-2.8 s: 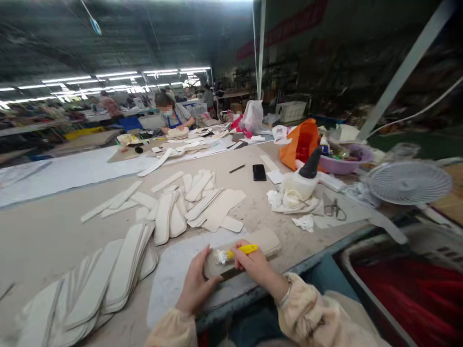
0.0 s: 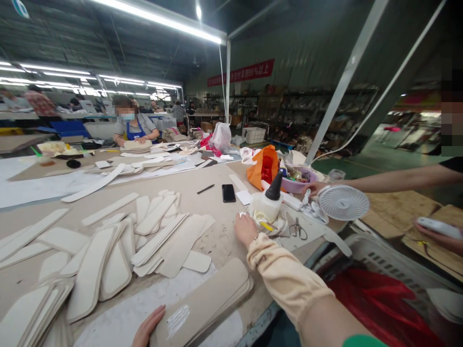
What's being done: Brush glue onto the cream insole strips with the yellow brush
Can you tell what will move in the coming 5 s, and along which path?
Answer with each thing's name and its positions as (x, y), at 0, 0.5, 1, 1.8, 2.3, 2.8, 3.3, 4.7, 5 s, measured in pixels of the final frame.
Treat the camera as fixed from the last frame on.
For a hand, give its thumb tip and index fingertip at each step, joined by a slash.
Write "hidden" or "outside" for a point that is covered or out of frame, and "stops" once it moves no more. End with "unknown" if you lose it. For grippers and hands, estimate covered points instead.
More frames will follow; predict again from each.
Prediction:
crumpled white tissue: (242, 216) (235, 218) (171, 321) (170, 321) (175, 316) (200, 291) (217, 281) (179, 314) (216, 282)
beige insole strip: (203, 301) (203, 301) (203, 301) (203, 301) (203, 301) (196, 318) (198, 316) (206, 307) (203, 310)
right hand: (237, 224)/(238, 216) (237, 230)/(232, 222) outside/(161, 337) outside/(169, 332) outside/(177, 336) (204, 315)/(201, 307) (219, 284)/(209, 274) outside (220, 305)/(212, 306)

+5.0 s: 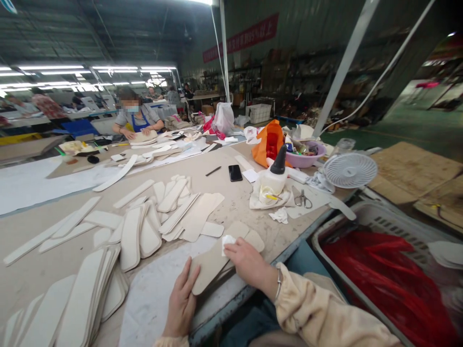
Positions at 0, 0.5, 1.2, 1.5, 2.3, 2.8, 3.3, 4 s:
crumpled white tissue: (228, 243) (258, 213) stops
beige insole strip: (218, 256) (220, 255) (211, 245) (221, 251) (224, 249) (227, 252) (227, 250) (224, 244)
left hand: (193, 288)/(199, 267) (192, 287)/(198, 267) (190, 270)/(190, 255) (204, 285)/(203, 257) (208, 280)/(206, 241) (207, 275)/(210, 245) (207, 273)/(211, 246) (202, 267)/(212, 247)
right hand: (232, 257)/(226, 258) (241, 253)/(233, 227) (236, 233)/(230, 234) (244, 248)/(238, 247) (246, 255)/(233, 236) (247, 257)/(233, 237) (247, 258)/(233, 233) (244, 238)/(234, 236)

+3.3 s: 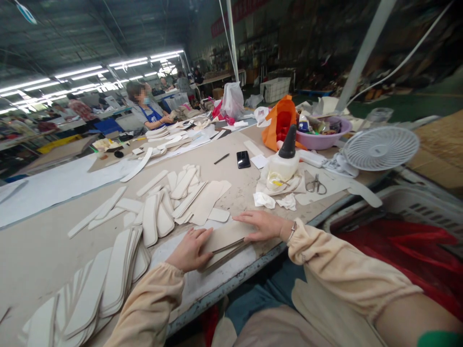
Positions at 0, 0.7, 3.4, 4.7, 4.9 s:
yellow glue brush: (276, 183) (276, 183) hidden (283, 178) (285, 175)
beige insole strip: (227, 234) (225, 228) (222, 240) stops
left hand: (210, 253)/(214, 230) (206, 247)/(215, 230) (200, 260)/(189, 246) (202, 266)/(195, 248) (202, 266)/(195, 248)
right hand: (246, 241)/(233, 219) (245, 224)/(235, 221) (253, 222)/(252, 210) (276, 179)/(276, 180) (278, 177)/(277, 178)

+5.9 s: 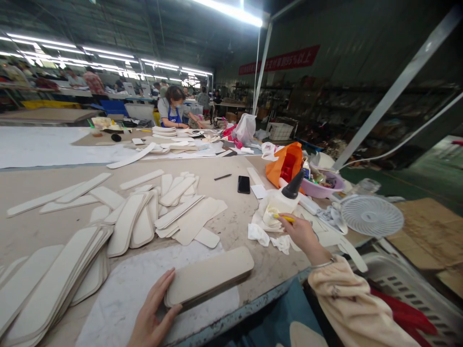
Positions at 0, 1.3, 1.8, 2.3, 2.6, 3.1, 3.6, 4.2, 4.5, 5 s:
yellow glue brush: (286, 219) hidden hidden (242, 259) (206, 283) (223, 272) (263, 256) (208, 284) (215, 281) (262, 258)
left hand: (176, 302)/(173, 274) (184, 322)/(175, 277) unknown

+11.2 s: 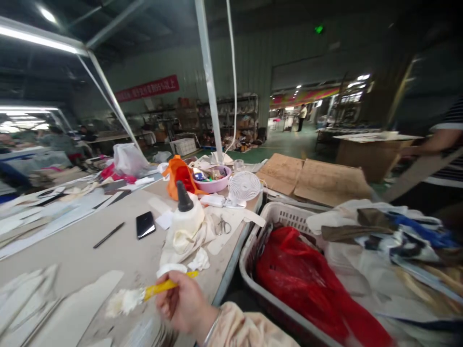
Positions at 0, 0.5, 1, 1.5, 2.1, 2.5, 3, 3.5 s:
yellow glue brush: (153, 290) (164, 289) (165, 288) (170, 284) (159, 310) (150, 321) (152, 325) (155, 324)
cream insole strip: outside outside (52, 345) outside outside outside outside outside
right hand: (173, 270)/(163, 281) (173, 277)/(168, 283) (172, 278)/(167, 284) (170, 279)/(168, 276) (137, 333)/(157, 309) (125, 340)/(145, 320) (133, 342)/(145, 327) (140, 338)/(147, 324)

